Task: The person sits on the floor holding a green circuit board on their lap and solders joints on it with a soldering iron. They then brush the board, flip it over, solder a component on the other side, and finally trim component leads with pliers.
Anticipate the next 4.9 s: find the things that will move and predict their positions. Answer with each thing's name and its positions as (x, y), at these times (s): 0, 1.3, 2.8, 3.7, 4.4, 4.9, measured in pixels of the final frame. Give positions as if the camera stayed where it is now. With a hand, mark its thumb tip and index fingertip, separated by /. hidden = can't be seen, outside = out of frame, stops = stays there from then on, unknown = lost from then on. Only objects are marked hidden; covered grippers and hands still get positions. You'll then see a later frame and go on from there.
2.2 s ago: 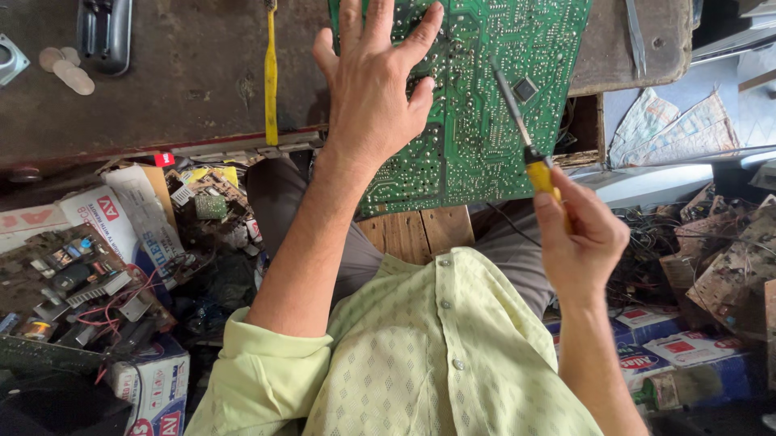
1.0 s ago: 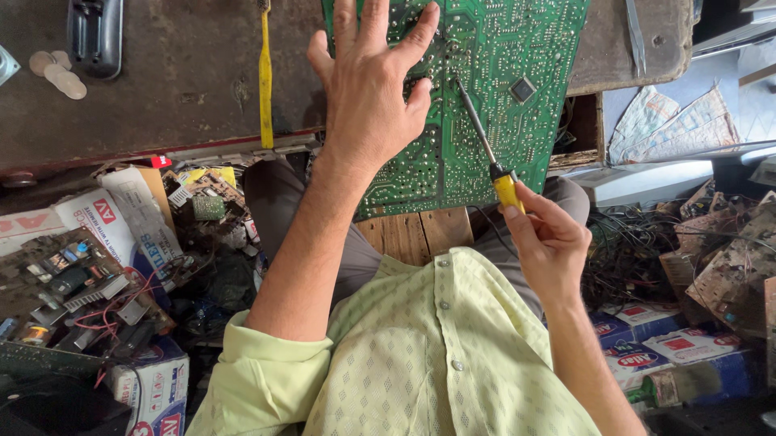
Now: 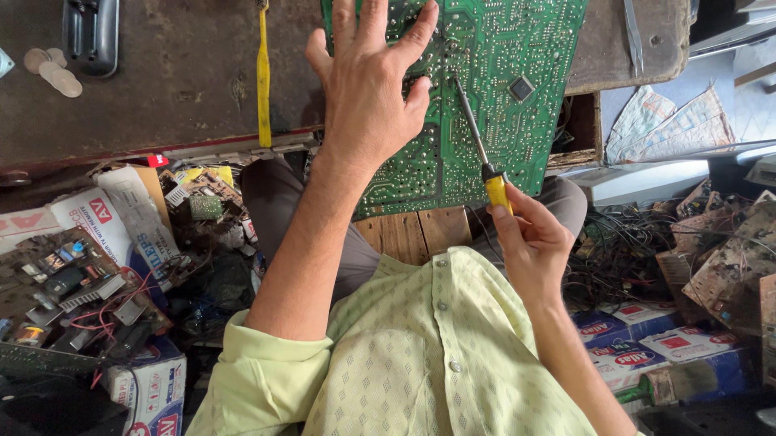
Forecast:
yellow-handled soldering iron: (490, 174) (750, 140) outside (501, 164) (490, 160) (635, 131)
left hand: (421, 75)/outside (490, 86)/(514, 15) (546, 81)/outside (362, 63)/outside (361, 61)/outside (364, 69)/outside
right hand: (498, 210)/(506, 184) (747, 188)/(766, 164) outside/(774, 197) (521, 216)/(540, 177) (513, 216)/(532, 179) (670, 234)/(661, 196)

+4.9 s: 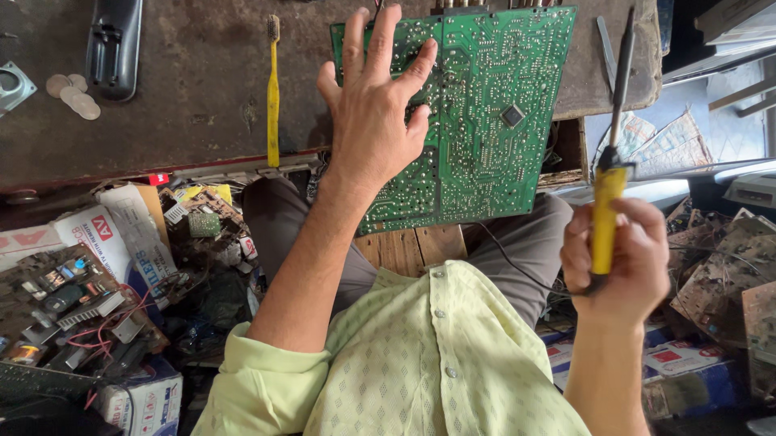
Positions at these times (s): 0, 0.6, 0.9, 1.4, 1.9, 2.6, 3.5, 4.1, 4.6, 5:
yellow-handled soldering iron: (610, 163) (518, 218) (506, 206) (495, 192) (494, 187) (493, 177) (499, 171) (488, 174) stops
left hand: (422, 113)/(433, 49) (425, 124)/(436, 64) (425, 126)/(436, 64) (420, 123)/(430, 65) (415, 123)/(427, 65) (416, 115)/(422, 59) stops
right hand: (633, 230)/(627, 205) (536, 245)/(550, 228) (520, 235)/(529, 216) (510, 225)/(520, 202) (508, 222)/(513, 196) (509, 211)/(517, 188) (512, 208)/(520, 184) (505, 209)/(509, 184) stops

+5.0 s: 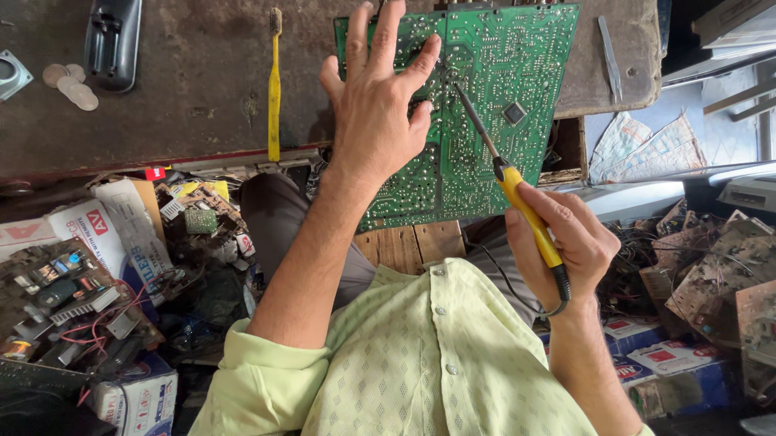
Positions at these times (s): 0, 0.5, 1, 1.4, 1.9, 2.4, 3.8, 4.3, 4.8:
yellow-handled soldering iron: (504, 171) (537, 189) (513, 194) (515, 187) (519, 180) (521, 180) (546, 190) (515, 197) (510, 199)
left hand: (424, 107)/(436, 47) (422, 106)/(433, 43) (437, 108)/(451, 46) (435, 107)/(447, 50) (439, 113)/(450, 54) (443, 110)/(455, 54) (450, 114)/(466, 57) (442, 115)/(455, 59) (440, 115)/(453, 59)
right hand: (519, 207)/(526, 183) (546, 219)/(563, 205) (525, 223)/(537, 207) (532, 216)/(540, 197) (545, 207)/(544, 189) (547, 209)/(548, 190) (564, 225)/(576, 208) (526, 228)/(535, 211) (521, 230)/(530, 213)

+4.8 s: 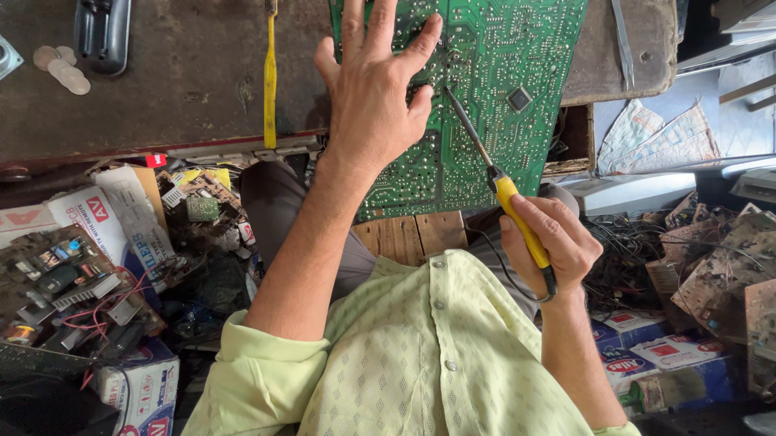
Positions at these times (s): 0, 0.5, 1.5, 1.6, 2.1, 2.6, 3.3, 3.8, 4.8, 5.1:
yellow-handled soldering iron: (500, 179) (505, 183) (641, 199) (673, 222) (552, 201) hidden hidden hidden hidden hidden
metal tweezers: (623, 42) (623, 42) (623, 42) (623, 42) (623, 42) (623, 42) (623, 42) (623, 42) (570, 137) (499, 128)
left hand: (427, 90)/(438, 25) (425, 92)/(436, 31) (439, 119)/(453, 62) (448, 129)/(463, 71) (452, 108)/(467, 49) (474, 19)/outside (412, 24)/outside (405, 38)/outside (431, 54)/outside (428, 57)/outside
right hand: (512, 213)/(520, 194) (516, 216)/(525, 199) (635, 285)/(676, 257) (694, 318)/(715, 270) (531, 219)/(538, 209) (481, 53)/(483, 46) (503, 175)/(503, 166) (595, 4)/outside (558, 99)/(580, 81) (479, 74)/(500, 82)

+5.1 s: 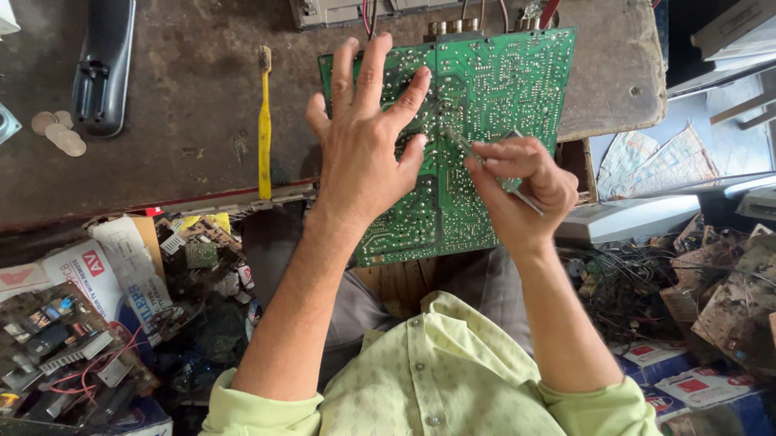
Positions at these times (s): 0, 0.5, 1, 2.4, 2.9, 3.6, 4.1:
metal tweezers: (497, 176) (467, 173) (476, 167) (471, 175) (467, 174) (472, 189) (508, 181)
right hand: (473, 162)/(494, 172) (458, 145)/(471, 158) (455, 143)/(472, 161) (456, 156)/(471, 170) (454, 151)/(466, 166) (460, 173)/(472, 184) (487, 176)/(501, 171)

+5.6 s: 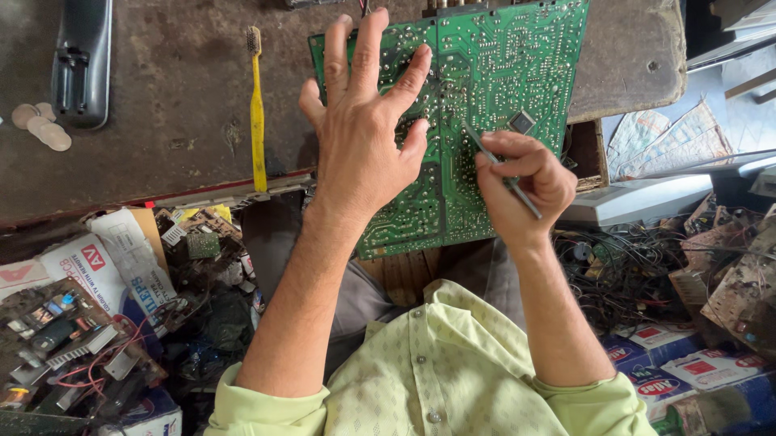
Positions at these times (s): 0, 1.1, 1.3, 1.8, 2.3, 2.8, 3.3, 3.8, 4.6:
metal tweezers: (501, 170) (516, 157) (519, 157) (530, 144) (528, 128) (529, 152) (525, 143) (530, 141) (532, 134)
right hand: (480, 155)/(498, 172) (489, 150)/(508, 151) (491, 152)/(507, 151) (498, 145)/(514, 142) (501, 135)/(512, 132) (500, 142)/(512, 141) (492, 129)/(503, 130) (499, 135)/(505, 130) (496, 127)/(507, 130)

